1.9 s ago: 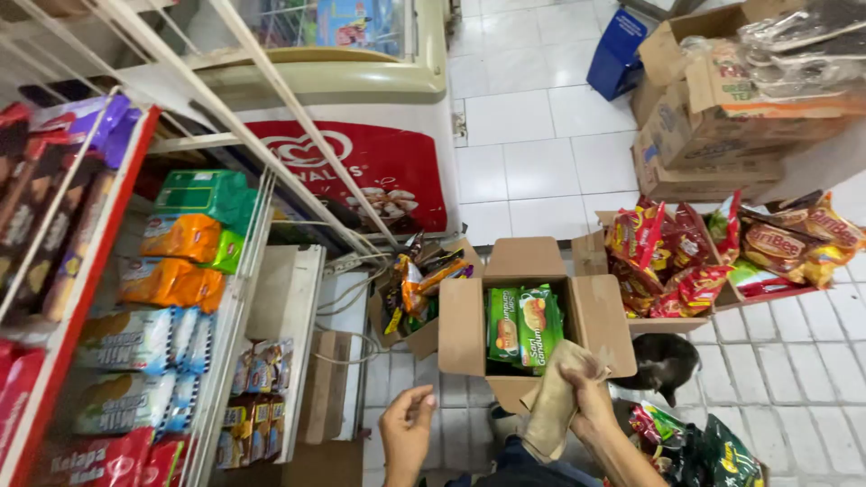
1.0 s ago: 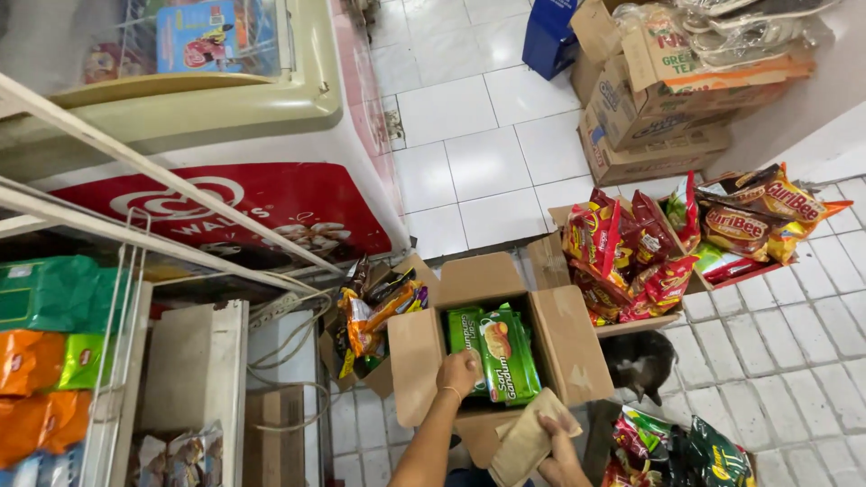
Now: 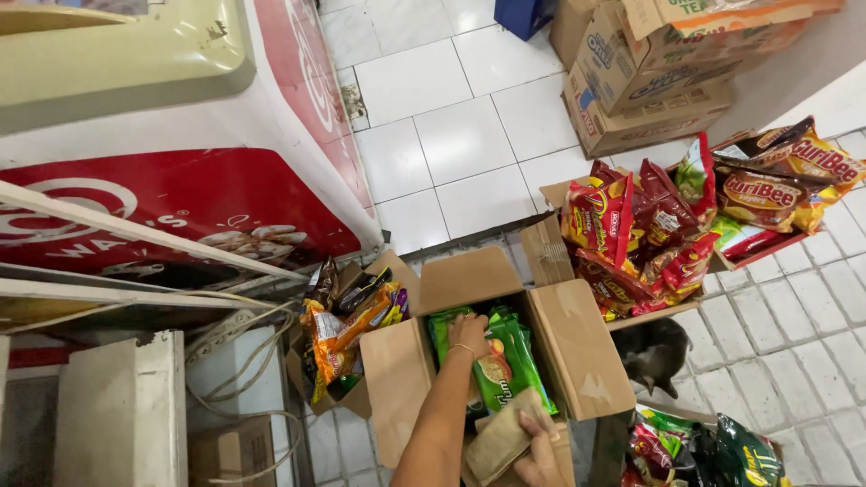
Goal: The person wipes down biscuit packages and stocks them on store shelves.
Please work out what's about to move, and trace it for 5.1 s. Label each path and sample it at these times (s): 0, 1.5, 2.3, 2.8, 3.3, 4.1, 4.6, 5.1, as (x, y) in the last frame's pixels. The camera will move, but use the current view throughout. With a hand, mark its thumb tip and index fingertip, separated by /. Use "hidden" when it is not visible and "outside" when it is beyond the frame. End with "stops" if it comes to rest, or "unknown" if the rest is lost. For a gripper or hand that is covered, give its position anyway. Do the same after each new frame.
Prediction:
beige wiping cloth: (505, 437) outside outside outside outside outside outside outside
green Sari Gandum biscuit package: (506, 368) outside outside outside outside outside outside outside
left hand: (489, 342)/(485, 324) outside outside outside outside outside outside outside
right hand: (522, 413)/(512, 408) outside outside outside outside outside outside outside

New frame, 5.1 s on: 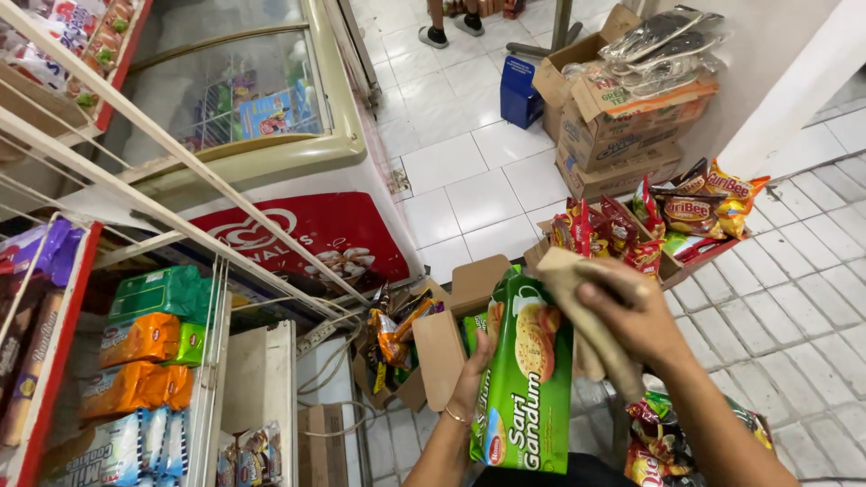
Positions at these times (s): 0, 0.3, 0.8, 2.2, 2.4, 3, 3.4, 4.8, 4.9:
beige wiping cloth: (589, 311) (535, 325) (523, 440) (550, 382) (569, 351) (609, 275) (578, 321) (532, 392) (528, 390)
green Sari Gandum biscuit package: (525, 375) (528, 377) (505, 343) (501, 368) (503, 375) (497, 377) (511, 367) (469, 362) (464, 360)
left hand: (481, 330)/(528, 320) (481, 329)/(523, 320) (452, 314)/(499, 302) (479, 342)/(528, 341) (479, 348)/(529, 324) (468, 348)/(520, 321) (490, 335)/(533, 326) (446, 334)/(474, 326) (442, 334)/(470, 323)
right hand: (581, 292)/(575, 267) (522, 356)/(522, 319) outside/(511, 457) (551, 406)/(536, 378) (558, 375)/(553, 346) (594, 285)/(601, 259) (568, 315)/(567, 295) (519, 434)/(514, 410) (512, 429)/(508, 408)

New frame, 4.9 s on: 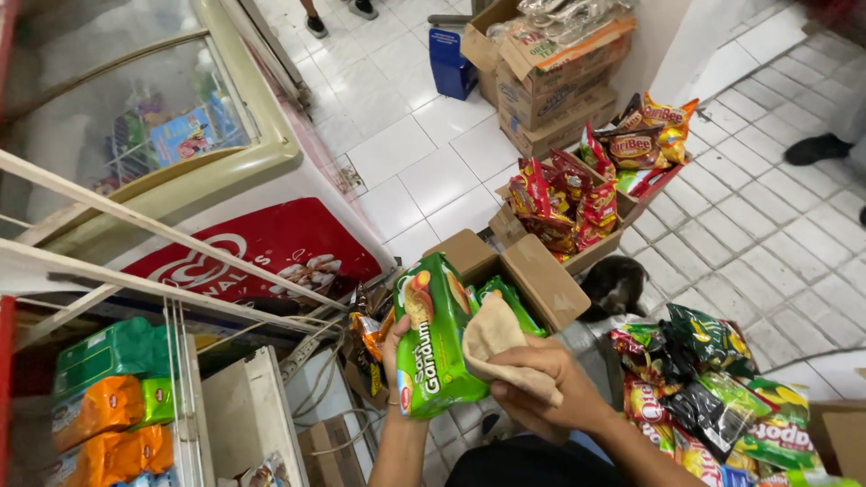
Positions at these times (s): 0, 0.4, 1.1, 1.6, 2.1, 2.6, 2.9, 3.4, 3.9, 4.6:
beige wiping cloth: (503, 349) (493, 376) (526, 363) (567, 284) (563, 279) (593, 216) (570, 243) (526, 265) (569, 247) (543, 300)
green Sari Gandum biscuit package: (438, 335) (433, 329) (446, 317) (484, 292) (485, 280) (464, 254) (458, 254) (445, 261) (441, 271) (448, 272)
left hand: (411, 316)/(437, 299) (407, 313)/(438, 288) (414, 302)/(438, 270) (423, 272)/(462, 247) (421, 261)/(452, 227) (397, 246)/(434, 215) (395, 244)/(425, 218) (383, 256)/(422, 223) (372, 273)/(420, 239) (381, 271)/(425, 236)
right hand: (496, 391)/(488, 372) (483, 410)/(476, 383) (514, 398)/(509, 377) (568, 321)/(560, 285) (551, 297)/(533, 264) (588, 221)/(587, 208) (558, 281)/(552, 252) (529, 295)/(506, 267) (551, 273)/(550, 245) (526, 315)/(523, 293)

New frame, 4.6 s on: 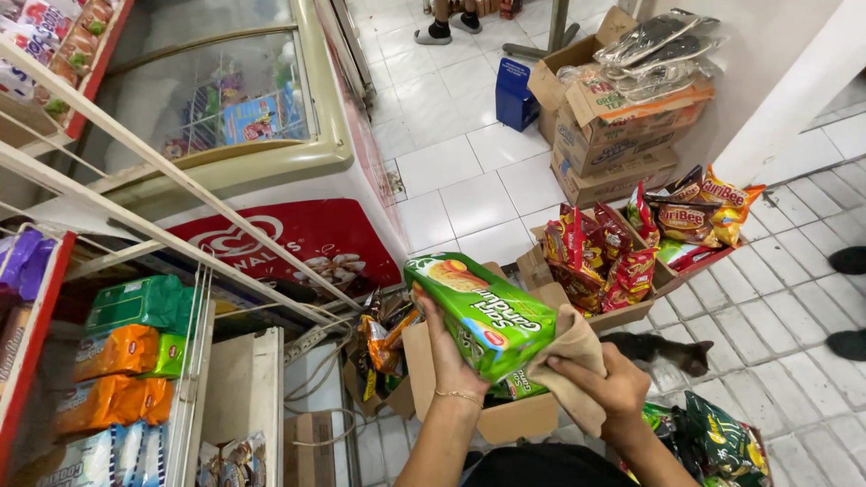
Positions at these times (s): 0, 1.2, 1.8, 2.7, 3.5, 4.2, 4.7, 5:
beige wiping cloth: (572, 365) (593, 373) (526, 431) (561, 328) (595, 265) (594, 337) (574, 389) (600, 359)
green Sari Gandum biscuit package: (480, 314) (516, 374) (543, 390) (545, 425) (537, 414) (512, 354) (519, 350) (537, 343)
left hand: (417, 299)/(465, 272) (472, 323)/(530, 321) (510, 329)/(557, 341) (524, 346)/(561, 346) (516, 347)/(560, 351) (452, 311)/(522, 298) (467, 307)/(516, 293) (490, 295)/(520, 290)
right hand: (551, 375)/(553, 354) (590, 416)/(576, 387) (549, 465)/(517, 445) (586, 368)/(544, 332) (589, 294)/(586, 271) (578, 354)/(584, 325) (576, 362)/(546, 335) (574, 361)/(567, 317)

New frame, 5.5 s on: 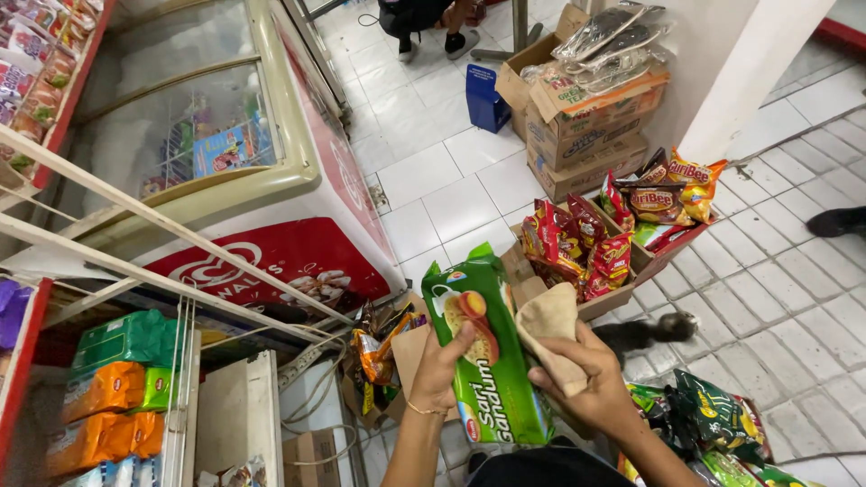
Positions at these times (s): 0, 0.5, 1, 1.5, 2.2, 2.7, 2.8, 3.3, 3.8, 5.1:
beige wiping cloth: (552, 335) (527, 400) (553, 300) (565, 304) (528, 326) (505, 375) (505, 375) (508, 415) (578, 424) (569, 350)
green Sari Gandum biscuit package: (487, 352) (498, 372) (514, 391) (518, 374) (489, 371) (462, 354) (464, 349) (459, 341) (471, 350) (517, 429)
left hand: (472, 324)/(473, 299) (467, 337)/(500, 328) (478, 345)/(513, 335) (478, 335)/(490, 298) (453, 339)/(488, 322) (421, 326)/(442, 305) (420, 317)/(450, 292) (403, 317)/(456, 270) (415, 322)/(483, 285) (482, 416)/(517, 420)
right hand: (531, 375)/(533, 341) (533, 434)/(517, 408) (546, 330)/(544, 305) (554, 312)/(556, 288) (506, 328)/(505, 303) (497, 423)/(491, 392) (501, 423)/(496, 391) (515, 461)/(500, 435) (587, 475)/(564, 450) (568, 389)/(559, 361)

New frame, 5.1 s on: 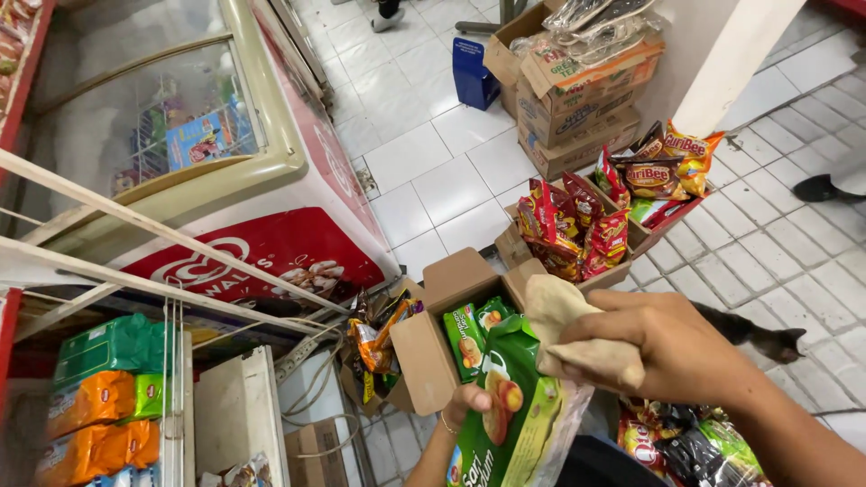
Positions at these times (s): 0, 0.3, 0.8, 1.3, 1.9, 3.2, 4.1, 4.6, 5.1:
beige wiping cloth: (575, 335) (566, 305) (554, 284) (589, 315) (598, 361) (582, 319) (590, 287) (575, 268) (542, 313)
green Sari Gandum biscuit package: (518, 413) (528, 413) (524, 413) (524, 418) (521, 420) (523, 405) (510, 391) (511, 396) (512, 401)
left hand: (483, 401)/(518, 403) (489, 408)/(525, 395) (481, 405)/(525, 391) (481, 416)/(517, 408) (484, 410)/(522, 401) (484, 397)/(521, 393) (471, 471)/(526, 419) unknown
right hand: (574, 376)/(564, 347) (548, 342)/(556, 324) (574, 327)/(553, 296) (596, 364)/(575, 338) (580, 383)/(547, 368) (598, 379)/(561, 333) (609, 341)/(568, 303) (603, 312)/(559, 286) (586, 346)/(529, 328)

